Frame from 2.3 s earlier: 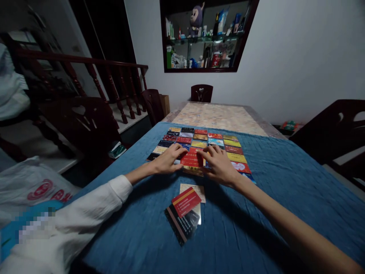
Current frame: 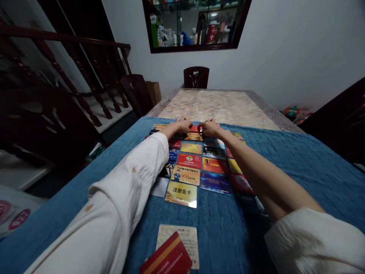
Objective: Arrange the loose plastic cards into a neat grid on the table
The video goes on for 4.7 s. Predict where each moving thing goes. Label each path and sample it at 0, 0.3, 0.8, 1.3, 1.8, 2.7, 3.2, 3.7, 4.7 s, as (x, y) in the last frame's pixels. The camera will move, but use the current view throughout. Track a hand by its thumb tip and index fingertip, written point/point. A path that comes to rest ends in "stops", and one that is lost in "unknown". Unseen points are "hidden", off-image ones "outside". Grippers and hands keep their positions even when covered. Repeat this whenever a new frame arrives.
red card with gold stripe: (168, 260) (168, 260) (168, 260) (168, 260) (168, 260) (170, 242) (167, 226) (168, 226) (175, 245)
left hand: (186, 132)/(191, 129) (185, 130)/(192, 126) (185, 145)/(189, 142) (175, 226)/(175, 210) outside/(165, 257) (150, 253)/(155, 255) (149, 230)/(155, 233) (147, 228)/(156, 231) (166, 240)/(168, 233)
right hand: (203, 132)/(197, 128) (204, 131)/(199, 127) (204, 139)/(201, 140) (193, 184)/(190, 182) (177, 250)/(173, 231) (179, 244)/(172, 238) (182, 229)/(172, 220) (183, 229)/(173, 221) (173, 234)/(163, 227)

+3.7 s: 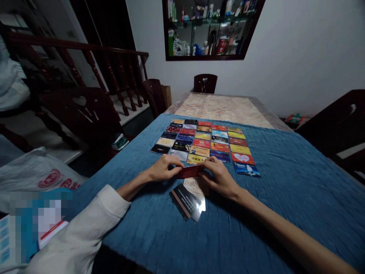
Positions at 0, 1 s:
red card with gold stripe: (190, 172) (196, 178)
left hand: (181, 168)/(185, 172) (192, 173)/(193, 170)

